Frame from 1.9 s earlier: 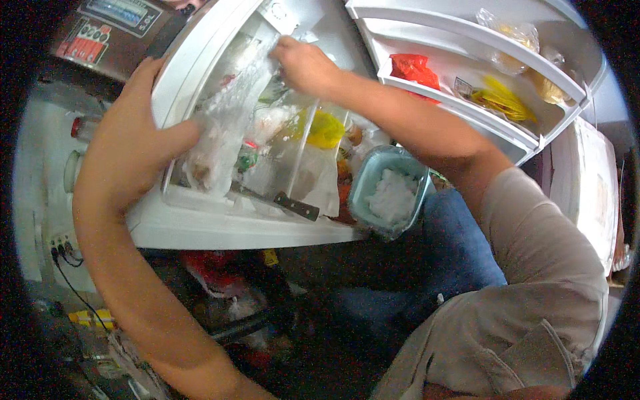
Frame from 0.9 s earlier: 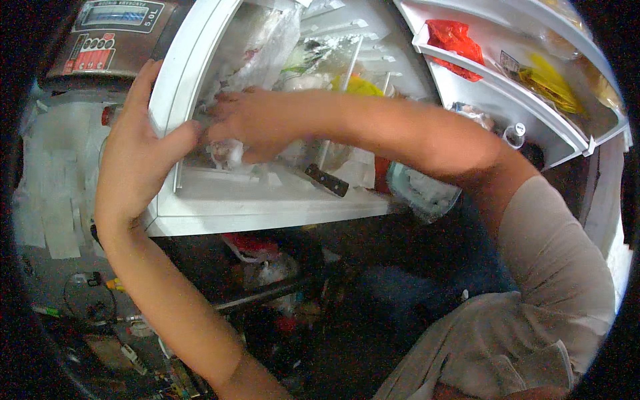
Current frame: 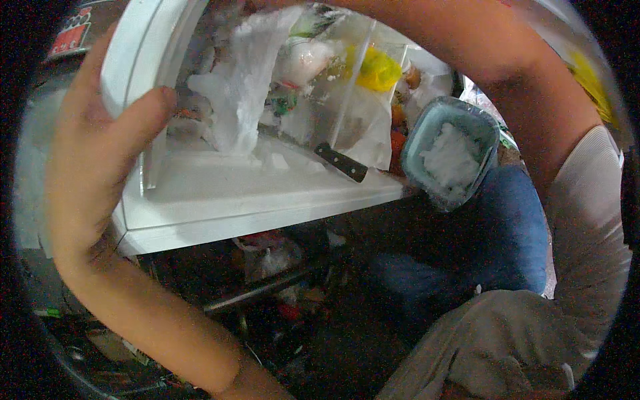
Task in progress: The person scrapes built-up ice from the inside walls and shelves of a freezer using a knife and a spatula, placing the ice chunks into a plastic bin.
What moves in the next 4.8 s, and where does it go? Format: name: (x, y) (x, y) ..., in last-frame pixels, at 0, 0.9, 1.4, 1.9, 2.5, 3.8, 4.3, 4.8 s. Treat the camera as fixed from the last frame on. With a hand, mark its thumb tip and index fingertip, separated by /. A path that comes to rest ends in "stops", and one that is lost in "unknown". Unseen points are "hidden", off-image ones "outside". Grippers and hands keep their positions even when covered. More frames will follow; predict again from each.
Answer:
left hand: (165, 95)/(141, 32) (177, 80)/(160, 33) (190, 62)/(181, 0) (214, 64)/outside (188, 97)/(170, 28) (161, 162)/(135, 103) (169, 169)/(142, 101) (165, 189)/(138, 126)
right hand: (233, 26)/(214, 25) (241, 84)/(230, 78) (252, 83)/(238, 69) (317, 66)/(311, 57) (232, 85)/(232, 77) (381, 151)/(361, 134) (223, 106)/(224, 99) (233, 96)/(233, 89)

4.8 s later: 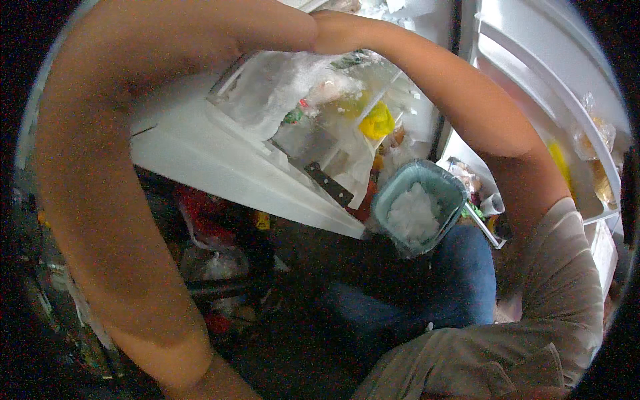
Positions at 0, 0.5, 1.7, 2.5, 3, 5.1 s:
cleaver with black riveted handle: (308, 155) (308, 155) (308, 155) (308, 155) (308, 155) (439, 67)
left hand: (291, 45)/outside (320, 67)/outside (274, 30)/outside (270, 41)/outside (291, 33)/outside (319, 27)/outside
right hand: (287, 48)/(281, 44) (305, 71)/(305, 63) outside (285, 67)/(296, 59) (283, 43)/(284, 44) (476, 101)/(470, 86)

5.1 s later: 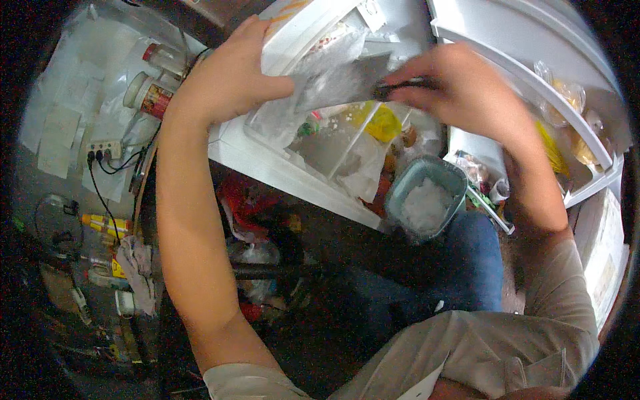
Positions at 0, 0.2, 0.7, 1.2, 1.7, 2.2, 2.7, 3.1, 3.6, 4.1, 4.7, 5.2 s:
cleaver with black riveted handle: (358, 83) (352, 73) (311, 77) (296, 82) (286, 85) (319, 80) (367, 80) (345, 77) (323, 94) (343, 79) (389, 74) (384, 76)
left hand: (278, 79)/(276, 26) (277, 85)/(274, 32) (269, 89)/(265, 26) (254, 88)/(251, 36) (254, 84)/(251, 31) (262, 86)/(259, 29) (282, 94)/(276, 39) (280, 81)/(272, 24) (271, 85)/(262, 29) (272, 75)/(270, 16) (284, 80)/(281, 18) (284, 77)/(284, 15)
right hand: (406, 97)/(403, 85) (387, 84)/(374, 70) (336, 77)/(334, 72) (320, 74)/(328, 73) (309, 81)/(314, 76) (337, 84)/(343, 78) (370, 76)/(368, 73) (356, 70)/(356, 65) (343, 93)/(339, 87) (361, 83)/(359, 81) (424, 77)/(414, 67) (406, 84)/(392, 71)

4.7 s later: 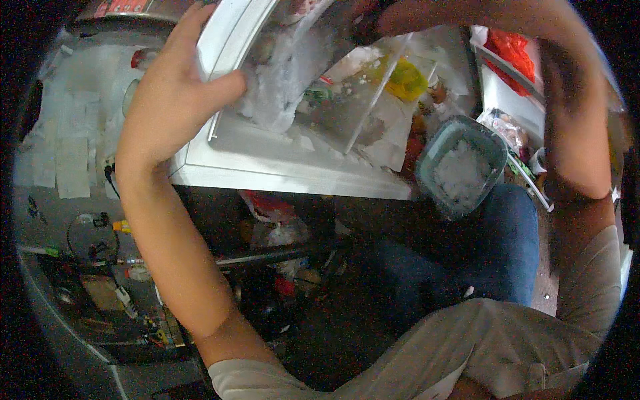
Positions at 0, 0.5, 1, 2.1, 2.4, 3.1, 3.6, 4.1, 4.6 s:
cleaver with black riveted handle: (325, 45) (319, 49) (317, 56) (320, 60) (313, 72) (306, 70) (300, 64) (269, 86) (291, 83)
left hand: (231, 77)/(214, 9) (232, 74)/(217, 4) (260, 86)/outside (258, 90)/outside (239, 79)/(225, 9) (235, 80)/(210, 14) (221, 75)/(205, 6) (222, 76)/(203, 6) (217, 79)/(196, 12)
right hand: (394, 33)/(379, 19) (373, 47)/(352, 33) (395, 22)/(375, 11) (378, 38)/(373, 34) (376, 57)/(371, 52) (347, 84)/(341, 71) (334, 26)/outside (329, 55)/(338, 50) (329, 74)/(340, 65)

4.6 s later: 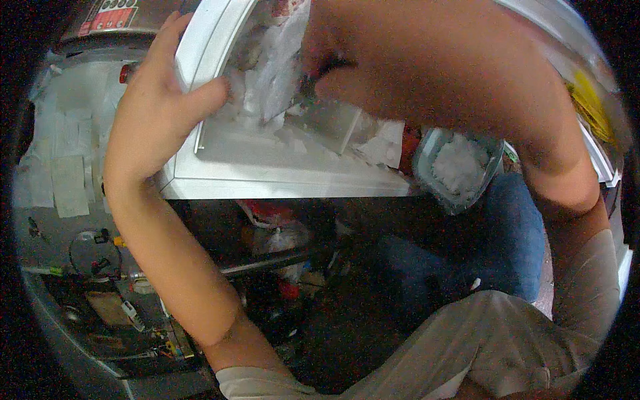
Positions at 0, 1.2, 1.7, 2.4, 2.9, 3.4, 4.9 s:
cleaver with black riveted handle: (287, 80) (282, 81) (265, 74) (382, 121) (315, 135) (306, 147) (306, 147)
left hand: (211, 81)/(187, 13) (224, 85)/(199, 26) (225, 84)/(193, 26) (203, 93)/(181, 39) (201, 100)/(173, 45) (201, 96)/(175, 27) (198, 95)/(181, 31)
right hand: (326, 70)/(337, 60) (298, 102)/(303, 93) (316, 69)/(317, 65) (448, 160)/(451, 129) (346, 156)/(343, 143) (397, 98)/(374, 112) (234, 90)/(240, 84)

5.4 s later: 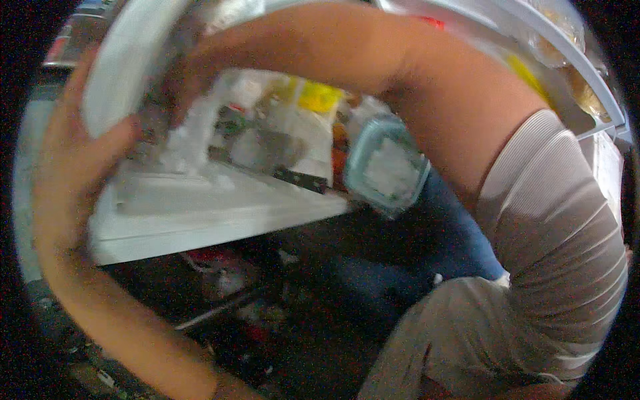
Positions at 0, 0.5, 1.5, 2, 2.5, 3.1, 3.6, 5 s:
cleaver with black riveted handle: (272, 160) (272, 160) (272, 160) (272, 160) (272, 160) (272, 160) (272, 160) outside
right hand: (168, 117)/(171, 111) (156, 105)/(151, 94) (161, 189)/(147, 174) (242, 157)/(214, 143) (198, 49)/(197, 43) outside/(245, 17) (217, 15)/(221, 23) (347, 80)/(339, 26)

